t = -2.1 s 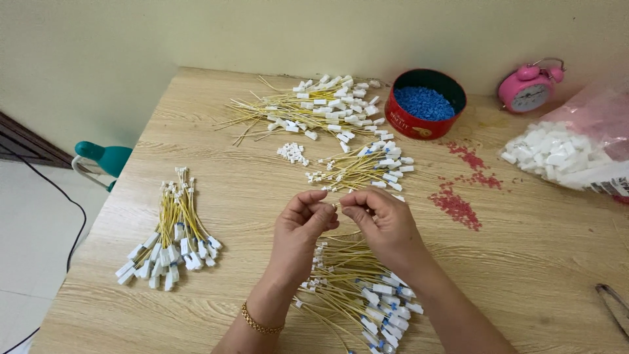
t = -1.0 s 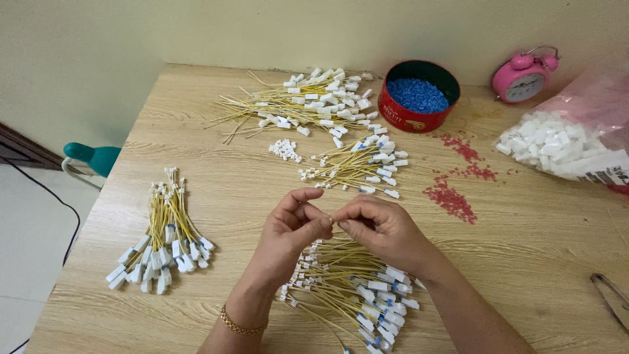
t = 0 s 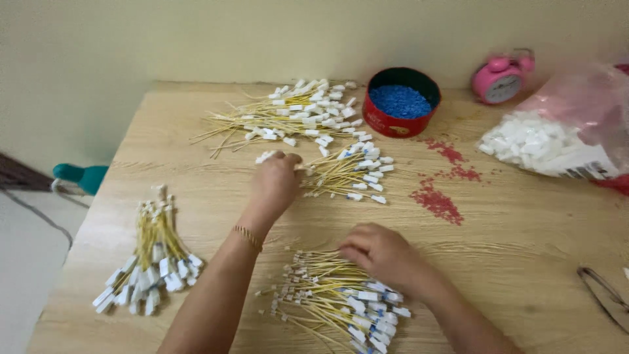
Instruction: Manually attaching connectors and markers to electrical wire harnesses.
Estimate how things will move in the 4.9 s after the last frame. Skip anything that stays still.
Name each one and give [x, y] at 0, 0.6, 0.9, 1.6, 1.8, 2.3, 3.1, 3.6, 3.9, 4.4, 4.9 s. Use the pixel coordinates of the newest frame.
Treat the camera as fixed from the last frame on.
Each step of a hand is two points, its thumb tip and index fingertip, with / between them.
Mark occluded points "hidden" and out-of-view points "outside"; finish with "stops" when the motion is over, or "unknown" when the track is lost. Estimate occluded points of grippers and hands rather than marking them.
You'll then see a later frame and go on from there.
yellow wire with white connectors: hidden [331, 159] [333, 169] [340, 197] [327, 203] [316, 216] [319, 222] [310, 236] [324, 247] hidden hidden
left hand: [300, 168]/[299, 161] [313, 154]/[313, 149] [304, 165]/[303, 161] [310, 205]/[311, 200] [307, 208]/[305, 197] [311, 218]/[311, 204] [311, 222]/[310, 202] [306, 238]/[308, 215] [287, 252]/[292, 243] [330, 221]/[320, 211] [335, 195]/[328, 193]
right hand: [343, 252]/[342, 248] [433, 176]/[436, 173] [423, 174]/[428, 174] [377, 195]/[373, 191] [346, 210]/[341, 201] [322, 220]/[321, 214] [328, 227]/[322, 221] [318, 238]/[313, 234] [401, 173]/[403, 169] [417, 165]/[425, 167] [442, 162]/[443, 160]

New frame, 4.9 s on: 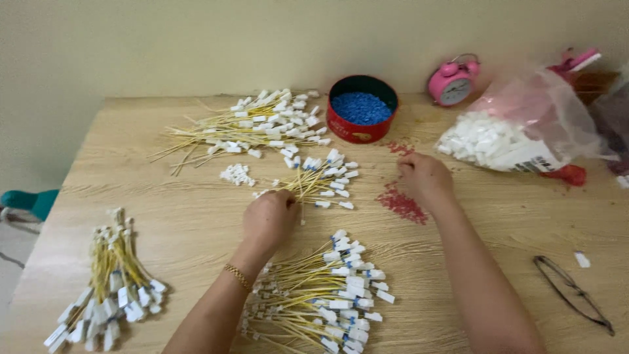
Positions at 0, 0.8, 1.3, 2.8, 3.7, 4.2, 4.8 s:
yellow wire with white connectors: [307, 198] [290, 207] [284, 227] [277, 239] [276, 249] [297, 259] hidden
left hand: [300, 205]/[293, 204] [261, 228]/[263, 219] [264, 231]/[267, 222] [272, 242]/[269, 223] [272, 253]/[270, 228] [250, 279]/[256, 266] [308, 225]/[290, 209]
right hand: [401, 166]/[402, 163] [376, 170]/[379, 170] [314, 209]/[309, 206] [279, 244]/[277, 240] [285, 251]/[277, 248] [349, 201]/[350, 196] [370, 198]/[375, 197]

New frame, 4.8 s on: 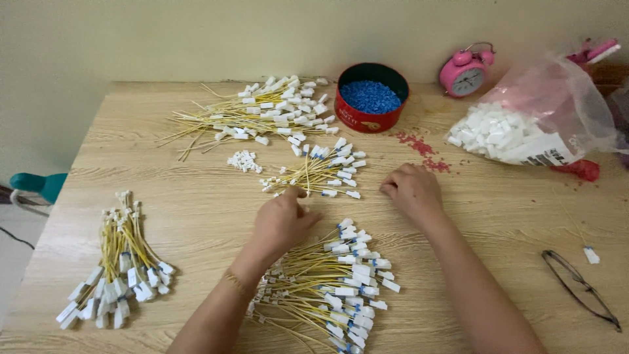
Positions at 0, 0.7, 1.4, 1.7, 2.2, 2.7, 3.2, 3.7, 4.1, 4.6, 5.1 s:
yellow wire with white connectors: [308, 177] [299, 182] [286, 185] [287, 187] [278, 218] [285, 228] [285, 229] [282, 231] [284, 237] [286, 239] [281, 251]
left hand: [319, 214]/[301, 198] [282, 206]/[279, 207] [262, 205]/[260, 201] [258, 203]/[261, 198] [268, 218]/[268, 206] [280, 232]/[278, 212] [278, 232]/[273, 207] [273, 233]/[270, 209] [279, 236]/[273, 210] [279, 240]/[272, 210] [275, 254]/[272, 229]
right hand: [381, 189]/[387, 188] [349, 198]/[345, 193] [319, 210]/[316, 208] [309, 218]/[304, 215] [284, 225]/[281, 218] [289, 231]/[288, 227] [292, 234]/[290, 230] [290, 236]/[286, 233] [291, 241]/[286, 237] [298, 240]/[288, 237] [287, 252]/[282, 249]

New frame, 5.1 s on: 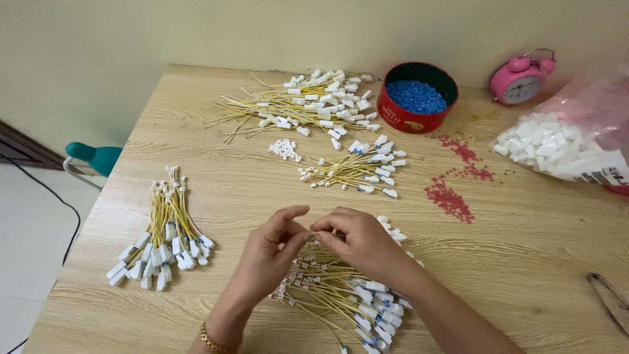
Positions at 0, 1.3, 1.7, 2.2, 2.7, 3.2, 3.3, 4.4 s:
yellow wire with white connectors: hidden [345, 174] [334, 186] [329, 206] [335, 205] [321, 203] [320, 203] [315, 209]
left hand: [307, 236]/[307, 212] [312, 176]/[312, 170] [299, 201]/[303, 191] [296, 208]/[299, 199] [302, 203]/[306, 198] [303, 203]/[308, 197] [303, 203]/[309, 197] [308, 210]/[308, 196]
right hand: [320, 235]/[315, 232] [424, 186]/[432, 185] [428, 174]/[434, 178] [426, 174]/[420, 171] [380, 184]/[372, 189] [334, 200]/[326, 195] [334, 201]/[326, 194] [316, 213]/[315, 207]

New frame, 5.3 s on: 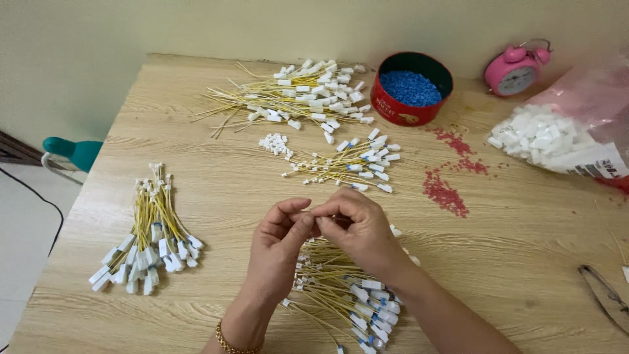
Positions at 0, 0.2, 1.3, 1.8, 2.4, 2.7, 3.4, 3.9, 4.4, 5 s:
yellow wire with white connectors: hidden hidden [320, 163] [332, 163] [334, 178] [337, 181] [325, 198] [321, 208] [319, 213] [316, 218]
left hand: [307, 219]/[309, 203] [306, 217]/[310, 205] [289, 157]/[289, 154] [301, 156]/[299, 151] [303, 180]/[304, 174] [307, 189]/[310, 182] [309, 200]/[309, 182] [316, 208]/[315, 188] [312, 213]/[311, 187] [312, 221]/[316, 197]
right hand: [320, 220]/[316, 216] [320, 217]/[315, 213] [424, 162]/[433, 164] [424, 159]/[429, 160] [376, 175]/[374, 174] [364, 181]/[357, 178] [333, 207]/[331, 197] [324, 213]/[322, 203] [330, 219]/[324, 213] [323, 220]/[322, 215]

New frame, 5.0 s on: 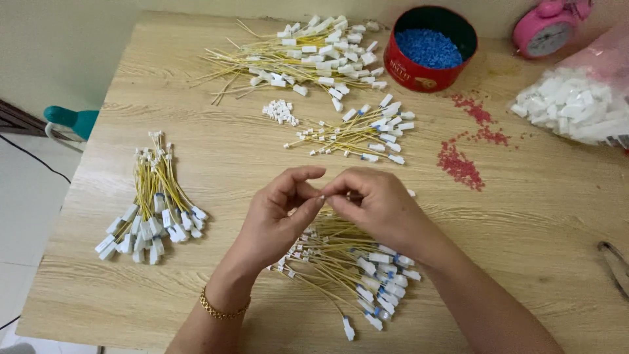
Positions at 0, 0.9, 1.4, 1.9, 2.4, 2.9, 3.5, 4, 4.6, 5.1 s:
yellow wire with white connectors: hidden hidden [329, 146] [309, 134] [333, 150] [339, 164] [328, 168] [328, 171] [327, 172] [327, 189]
left hand: [319, 201]/[323, 175] [288, 141]/[288, 140] [292, 147]/[296, 137] [259, 122]/[263, 114] [295, 151]/[299, 142] [312, 164]/[318, 156] [318, 170]/[319, 160] [321, 173]/[317, 156] [320, 178]/[319, 157] [322, 192]/[321, 166]
right hand: [330, 199]/[329, 194] [454, 157]/[458, 151] [445, 141]/[450, 140] [444, 140]/[448, 141] [443, 131]/[433, 128] [368, 160]/[360, 156] [343, 172]/[339, 160] [334, 177]/[330, 169] [334, 183]/[331, 175] [334, 193]/[328, 190]

